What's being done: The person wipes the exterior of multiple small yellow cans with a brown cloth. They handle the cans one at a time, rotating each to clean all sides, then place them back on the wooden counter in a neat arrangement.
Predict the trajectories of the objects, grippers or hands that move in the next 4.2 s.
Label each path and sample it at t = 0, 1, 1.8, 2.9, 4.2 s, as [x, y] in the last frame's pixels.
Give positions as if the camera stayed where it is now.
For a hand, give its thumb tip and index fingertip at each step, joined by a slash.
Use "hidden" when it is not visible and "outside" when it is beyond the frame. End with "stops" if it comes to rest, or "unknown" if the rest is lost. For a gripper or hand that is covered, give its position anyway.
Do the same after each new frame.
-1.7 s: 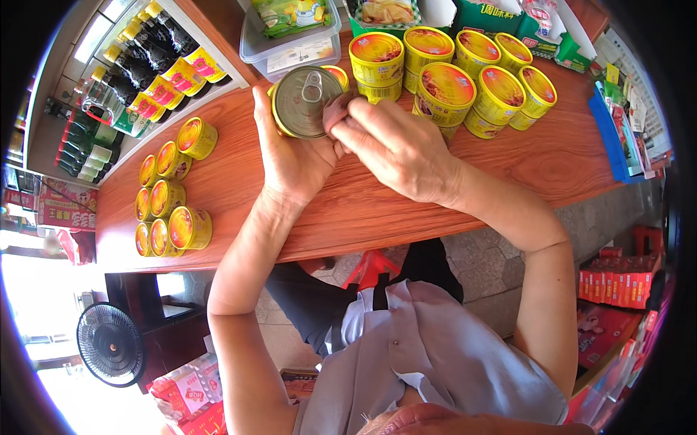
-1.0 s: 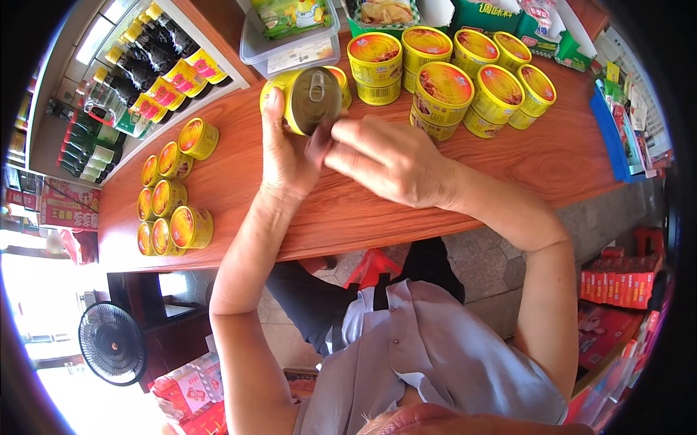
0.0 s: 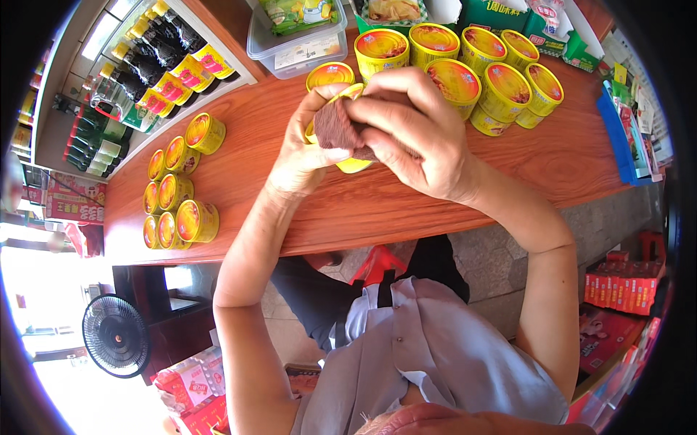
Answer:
brown cloth: [339, 126] [395, 191] [331, 225] [345, 92] [359, 85]
small yellow can: [341, 130] [384, 121] [381, 136] stops
small yellow can: [197, 221] [197, 221] [197, 221] [317, 93] [325, 113]
left hand: [347, 153]/[344, 87] [394, 147]/[339, 79] [207, 203]/[156, 207] [349, 102]/[288, 70] [285, 123]/[332, 81]
right hand: [359, 135]/[346, 105] [351, 260]/[345, 254] [355, 226]/[335, 221] [371, 113]/[362, 93] [362, 112]/[358, 86]

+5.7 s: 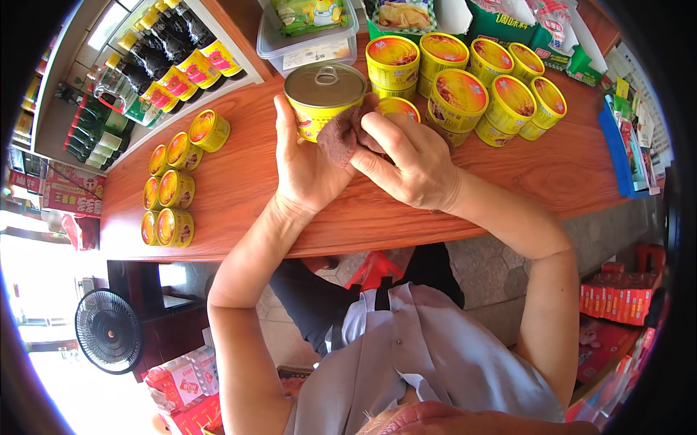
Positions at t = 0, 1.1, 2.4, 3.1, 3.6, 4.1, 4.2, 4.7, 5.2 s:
brown cloth: [342, 137] [327, 250] [345, 144] [369, 112] [354, 157] [370, 114] [378, 90] [362, 135] [349, 149]
small yellow can: [325, 100] [378, 96] [399, 92] stops
small yellow can: [209, 130] [209, 130] [276, 111] [357, 142] [346, 110] [349, 138] [357, 153] [331, 166] [336, 125]
left hand: [260, 96]/[346, 72] [387, 128]/[354, 66] [304, 115]/[239, 77] [365, 137]/[334, 95] [357, 136]/[349, 114] [361, 186]/[332, 73] [332, 204]/[338, 74] [282, 197]/[360, 98] [373, 184]/[338, 87]
right hand: [361, 158]/[348, 143] [348, 249]/[334, 245] [377, 159]/[355, 148] [387, 140]/[382, 114] [377, 167]/[368, 148] [386, 127]/[373, 111] [388, 112]/[380, 91] [370, 175]/[357, 134] [377, 157]/[354, 143]

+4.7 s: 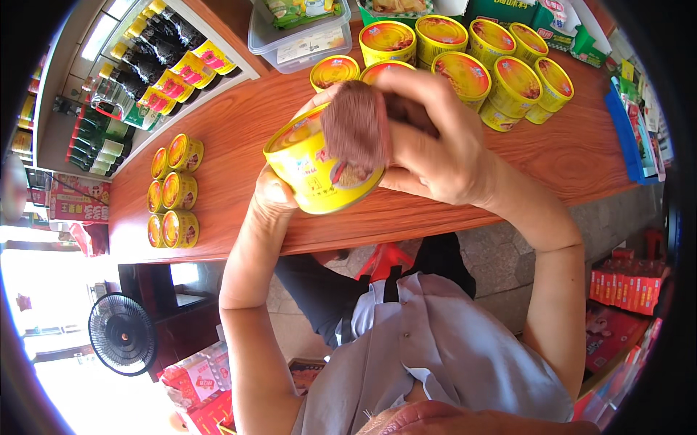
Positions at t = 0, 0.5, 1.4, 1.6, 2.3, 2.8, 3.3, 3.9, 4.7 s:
brown cloth: [355, 126] [343, 142] [358, 128] [343, 144] [349, 204] [360, 94] [317, 156] [422, 164] [421, 162]
small yellow can: [321, 163] [326, 119] [339, 167] [322, 123] [334, 145] [319, 135] [330, 115] [280, 75] [329, 72]
left hand: [276, 196]/[353, 88] [371, 176]/[330, 78] [321, 225]/[362, 106] [367, 181]/[336, 94] [348, 211]/[362, 105] [328, 189]/[301, 83] [340, 120]/[287, 79] [306, 78]/[261, 56] [352, 86]/[319, 52]
right hand: [368, 167]/[348, 126] [373, 148]/[347, 136] [368, 171]/[351, 130] [371, 160]/[348, 147] [366, 200]/[355, 197] [368, 155]/[356, 104] [355, 172]/[332, 155] [359, 227]/[365, 218] [360, 228]/[359, 219]

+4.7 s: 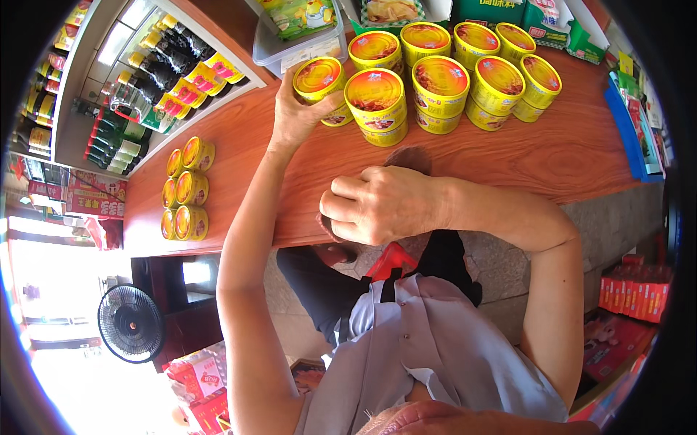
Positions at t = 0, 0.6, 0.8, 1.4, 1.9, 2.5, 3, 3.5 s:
brown cloth: [406, 162] [333, 191] [335, 187] [329, 193] [313, 161] [323, 166] [302, 179] [307, 168]
small yellow can: [192, 223] [192, 223] [189, 223] [218, 207] [297, 171] [307, 187] [324, 216] [317, 199]
left hand: [345, 94]/[316, 63] [212, 192]/[159, 203] [207, 213]/[169, 228] [248, 196]/[205, 193] [337, 175]/[276, 145] [341, 183]/[282, 165] [272, 210]/[318, 157] [262, 181]/[306, 148]
right hand: [349, 224]/[349, 215] [353, 215]/[338, 191] [354, 209]/[323, 180] [344, 196]/[328, 186] [344, 183]/[327, 159] [350, 181]/[341, 159] [329, 184]/[306, 167] [335, 207]/[293, 172]

